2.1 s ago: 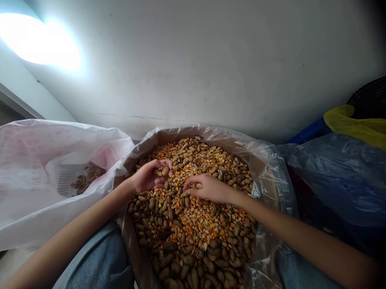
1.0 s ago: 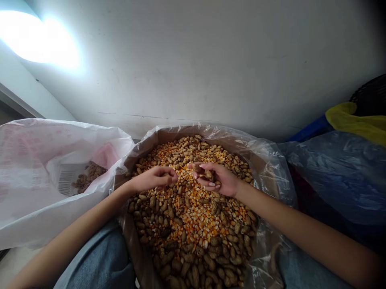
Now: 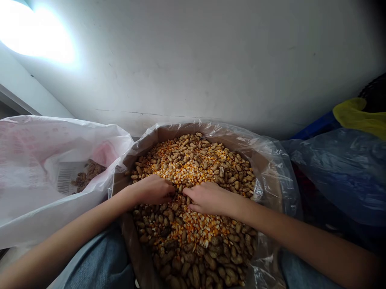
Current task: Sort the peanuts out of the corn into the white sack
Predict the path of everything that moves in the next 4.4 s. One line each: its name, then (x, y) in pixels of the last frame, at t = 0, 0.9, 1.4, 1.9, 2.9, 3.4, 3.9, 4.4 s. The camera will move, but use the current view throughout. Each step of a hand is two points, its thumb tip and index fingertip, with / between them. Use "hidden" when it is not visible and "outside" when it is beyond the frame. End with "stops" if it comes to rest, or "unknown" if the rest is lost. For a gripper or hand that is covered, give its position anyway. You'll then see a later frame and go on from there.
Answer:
handful of peanuts in shells: (162, 176) (160, 175) (168, 191) hidden hidden hidden hidden hidden
handful of peanuts in shells: (197, 189) (202, 184) (191, 193) (156, 185) (64, 164) hidden hidden hidden
handful of peanuts in shells: hidden hidden hidden hidden hidden hidden (206, 156) (217, 156)
left hand: (172, 200)/(171, 197) (169, 166)/(165, 178) (178, 197)/(176, 198) (177, 208)/(175, 200) (144, 224)/(154, 218) (166, 167)/(169, 165) (166, 164)/(160, 167) (164, 159)/(165, 159)
right hand: (191, 205)/(188, 197) (196, 178)/(191, 184) (185, 197)/(185, 196) (184, 201)/(184, 198) (79, 129)/(82, 134) (207, 158)/(205, 158) (200, 158)/(200, 157) (214, 149)/(210, 154)

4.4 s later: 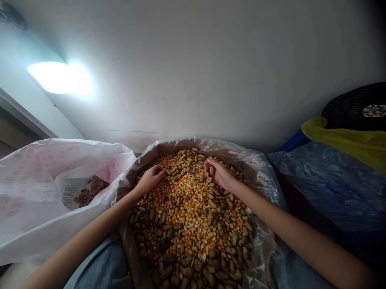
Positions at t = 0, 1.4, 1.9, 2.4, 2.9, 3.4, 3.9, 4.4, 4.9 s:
handful of peanuts in shells: (210, 169) hidden (228, 187) (229, 186) (230, 186) (232, 185) (231, 189) (233, 186) (231, 189)

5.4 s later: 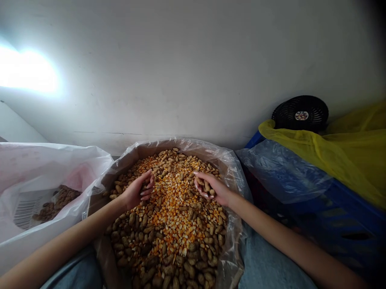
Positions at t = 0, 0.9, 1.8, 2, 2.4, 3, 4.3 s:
handful of peanuts in shells: (205, 187) (205, 184) (199, 195) (206, 191) (206, 188) stops
handful of peanuts in shells: (145, 186) (140, 179) (142, 187) (142, 189) (142, 182) hidden (148, 188)
left hand: (152, 174)/(152, 183) (145, 170)/(146, 175) (157, 208)/(157, 207) (151, 183)/(155, 185) (146, 173)/(149, 175) (150, 194)/(143, 197) (155, 190)/(153, 191)
right hand: (196, 175)/(196, 187) (201, 173)/(196, 177) (193, 201)/(193, 202) (198, 184)/(195, 186) (201, 180)/(197, 185) (200, 173)/(199, 181) (200, 176)/(198, 183)

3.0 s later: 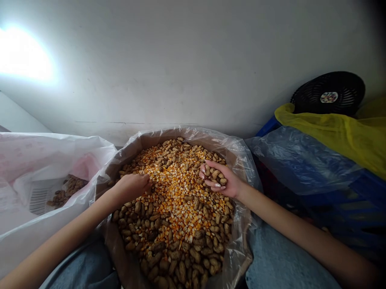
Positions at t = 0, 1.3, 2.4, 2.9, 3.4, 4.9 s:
left hand: (155, 184)/(148, 187) (159, 180)/(157, 180) (155, 186)/(155, 187) (155, 188)/(156, 188) (93, 156)/(88, 153) (163, 161)/(163, 159)
right hand: (206, 163)/(206, 171) (206, 166)/(204, 173) (200, 173)/(198, 175) (201, 172)/(198, 174) (203, 169)/(199, 170) (167, 160)/(166, 155)

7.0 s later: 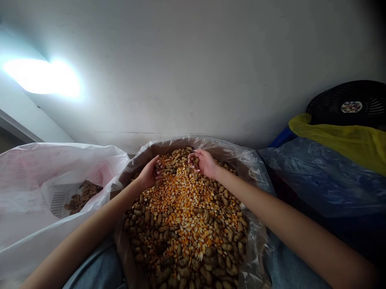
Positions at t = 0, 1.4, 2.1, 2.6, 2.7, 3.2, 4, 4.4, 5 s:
handful of peanuts in shells: (195, 161) hidden (210, 157) (206, 170) hidden hidden hidden hidden hidden
handful of peanuts in shells: (157, 168) (145, 162) hidden hidden hidden hidden hidden hidden hidden
left hand: (159, 157)/(159, 166) (147, 154)/(151, 161) (153, 161)/(151, 167) (156, 161)/(155, 168) (160, 166)/(158, 168) (162, 169)/(158, 169) (168, 170)/(166, 166) (161, 160)/(160, 163) (156, 164)/(154, 169)
right hand: (195, 151)/(192, 161) (195, 177)/(201, 177) (208, 150)/(207, 155) (206, 177)/(204, 174) (208, 179)/(205, 175) (202, 173)/(205, 174) (187, 164)/(188, 162) (177, 160)/(180, 164) (199, 172)/(200, 174)

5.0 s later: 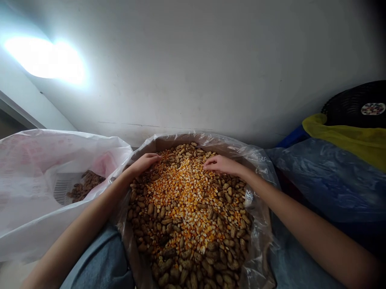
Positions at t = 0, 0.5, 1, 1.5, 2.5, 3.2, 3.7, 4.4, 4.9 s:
handful of peanuts in shells: hidden hidden (223, 157) (224, 158) hidden (225, 162) (224, 163) (228, 161) (219, 165)
handful of peanuts in shells: hidden hidden (146, 157) (144, 157) hidden (138, 159) (138, 161) (138, 163) (138, 164)
left hand: (161, 157)/(158, 162) (162, 176)/(158, 175) (148, 150)/(155, 149) (144, 147)/(150, 150) (155, 170)/(150, 173) (140, 148)/(141, 153) (154, 180)/(152, 178) (143, 156)/(139, 159) (144, 153)/(143, 158)
right hand: (204, 168)/(205, 170) (205, 174)/(208, 176) (221, 149)/(218, 151) (223, 148)/(219, 149) (215, 169)/(215, 170) (221, 155)/(218, 155) (221, 157)/(216, 156) (224, 153)/(222, 151) (213, 165)/(208, 163)

